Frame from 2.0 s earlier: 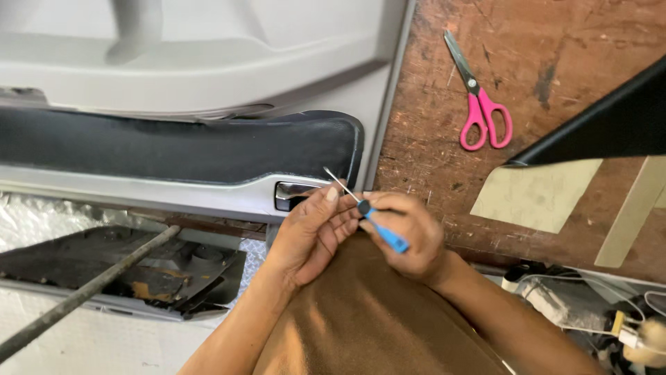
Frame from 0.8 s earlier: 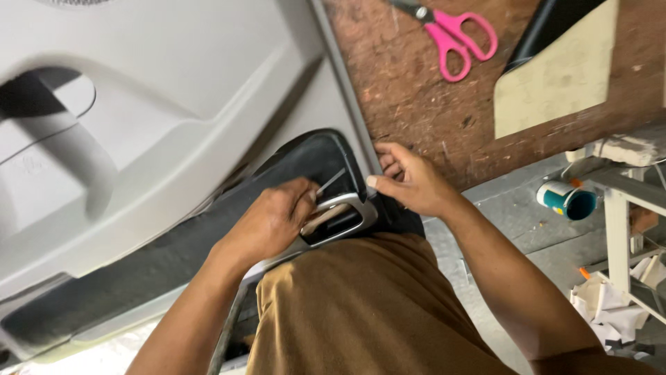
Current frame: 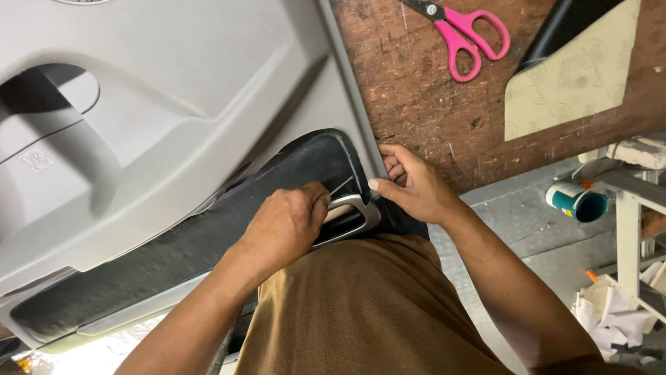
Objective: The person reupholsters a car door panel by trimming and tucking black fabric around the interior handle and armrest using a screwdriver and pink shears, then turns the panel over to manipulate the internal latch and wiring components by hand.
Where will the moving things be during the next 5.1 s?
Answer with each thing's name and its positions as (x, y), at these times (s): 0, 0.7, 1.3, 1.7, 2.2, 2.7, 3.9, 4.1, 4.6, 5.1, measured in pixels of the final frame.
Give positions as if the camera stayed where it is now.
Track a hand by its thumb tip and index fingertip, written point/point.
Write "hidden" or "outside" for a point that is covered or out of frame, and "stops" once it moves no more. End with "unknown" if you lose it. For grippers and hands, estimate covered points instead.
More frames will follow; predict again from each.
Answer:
blue and black screwdriver: (331, 194) (334, 191) (316, 190) (303, 199) (329, 191) (350, 168) (342, 185) (342, 180) (336, 182) hidden
left hand: (327, 196)/(323, 201) (332, 199)/(322, 203) (328, 189)/(323, 185) (323, 192)/(323, 179) (319, 210)/(327, 186) (333, 182)/(339, 161) (330, 190)/(334, 183) (329, 190)/(338, 177) (333, 186)/(328, 195) (342, 188)/(336, 191)
right hand: (372, 183)/(379, 145) (372, 187)/(377, 155) (361, 189)/(372, 173) (353, 188)/(361, 185) (339, 223)/(340, 203) (354, 203)/(365, 182) (347, 219)/(349, 194) stops

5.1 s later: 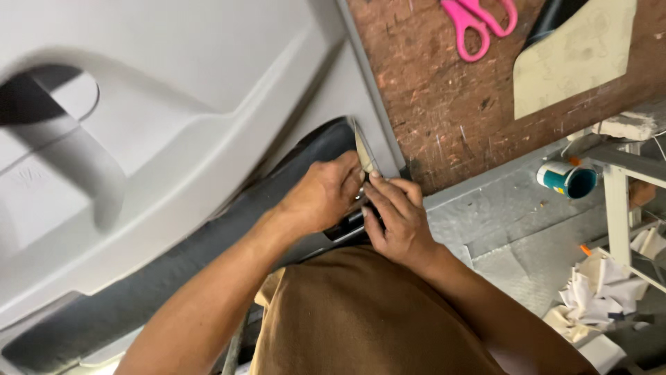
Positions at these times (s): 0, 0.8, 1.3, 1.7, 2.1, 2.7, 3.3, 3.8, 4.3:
blue and black screwdriver: hidden hidden hidden (341, 199) (396, 199) (407, 161) (418, 121) stops
pink-handled scissors: (462, 8) (462, 8) (462, 8) (462, 8) (462, 8) (462, 8) (459, 0) (488, 2) (448, 216)
left hand: (360, 178)/(354, 182) (353, 196)/(353, 182) (346, 192)/(346, 178) (348, 210)/(342, 208) (406, 206)/(398, 198) (365, 179)/(387, 154) (352, 189)/(364, 166) (352, 186)/(369, 165) (355, 172)/(370, 165)
right hand: (367, 210)/(368, 187) (369, 208)/(365, 195) (368, 198)/(372, 180) (373, 203)/(375, 189) (414, 203)/(404, 186) (426, 99)/(432, 86) (482, 35)/(485, 4) (489, 52)/(496, 12) (460, 244)/(454, 200)

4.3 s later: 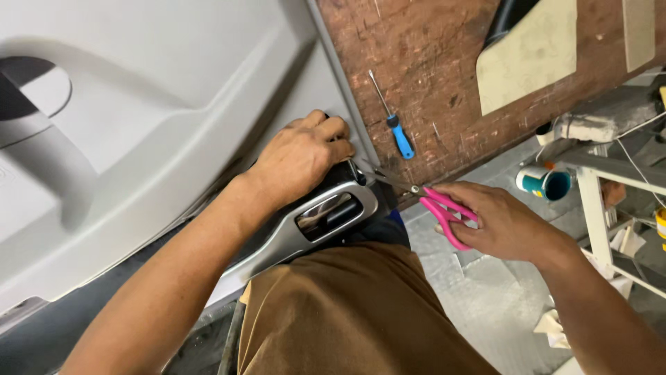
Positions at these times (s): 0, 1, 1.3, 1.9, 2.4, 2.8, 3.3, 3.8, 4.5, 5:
pink-handled scissors: (426, 195) (405, 190) (399, 190) (392, 197) (385, 193) (379, 200) (371, 198) (373, 194) (365, 193) (360, 197)
left hand: (334, 158)/(348, 150) (346, 147)/(351, 144) (344, 146)/(355, 142) (343, 143)/(358, 137) (346, 144)/(354, 141) (334, 132)/(347, 127) (333, 136)/(335, 133) (329, 130)/(333, 129) (324, 126)/(328, 121) (321, 125)/(327, 122)
right hand: (440, 225)/(432, 184) (438, 211)/(421, 181) (433, 214)/(415, 184) (412, 225)/(407, 192) (408, 218)/(400, 188) (395, 227)/(394, 195) (381, 225)/(388, 192) (386, 222)/(391, 190) (367, 220)/(380, 188) (355, 224)/(374, 199)

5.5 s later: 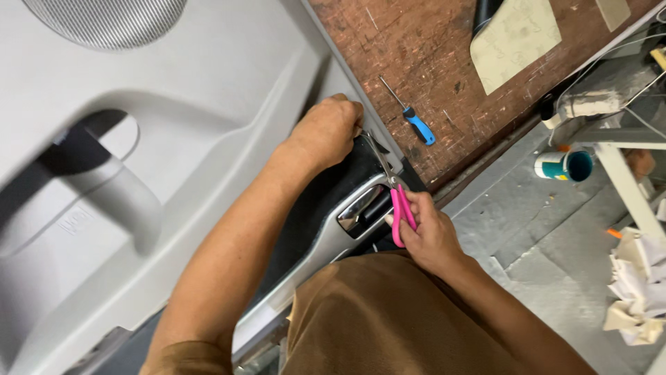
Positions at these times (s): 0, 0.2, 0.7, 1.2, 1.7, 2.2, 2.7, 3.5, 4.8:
blue and black screwdriver: (409, 112) (409, 112) (409, 112) (409, 112) (409, 112) (409, 112) (408, 109) (415, 25) (310, 178)
pink-handled scissors: (395, 187) (395, 188) (392, 188) (391, 181) (412, 166) (458, 60) stops
left hand: (350, 130)/(353, 128) (351, 129)/(353, 128) (357, 130)/(356, 128) (358, 129)/(356, 124) (363, 129)/(362, 120) (400, 188)/(392, 159) (334, 242)/(323, 234) (395, 151)/(379, 153) (368, 159)/(357, 162)
right hand: (396, 219)/(404, 197) (395, 219)/(405, 197) (393, 221)/(403, 197) (390, 214)/(405, 192) (402, 194)/(414, 181) (462, 91)/(470, 70) (407, 121)/(408, 96) (423, 26)/outside (325, 171)/(303, 169)

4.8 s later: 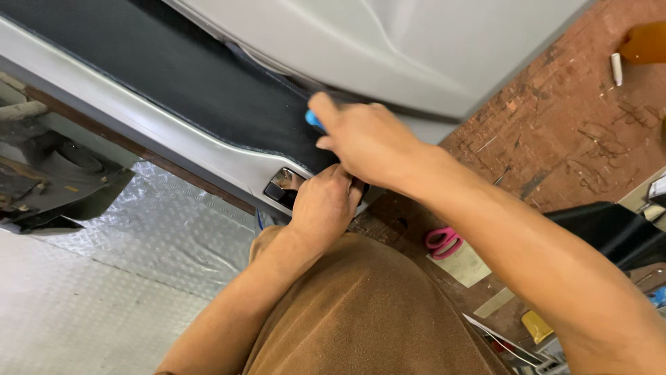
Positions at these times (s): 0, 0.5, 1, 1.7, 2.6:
blue and black screwdriver: (316, 122) (315, 125) (340, 126) (385, 133) (407, 139)
left hand: (357, 185)/(349, 173) (361, 185)/(351, 171) (367, 179)/(352, 175) (383, 168)/(363, 175) (384, 172)/(364, 172)
right hand: (336, 144)/(333, 116) (321, 142)/(332, 112) (338, 145)/(350, 116) (370, 143)/(389, 117) (399, 132)/(417, 103)

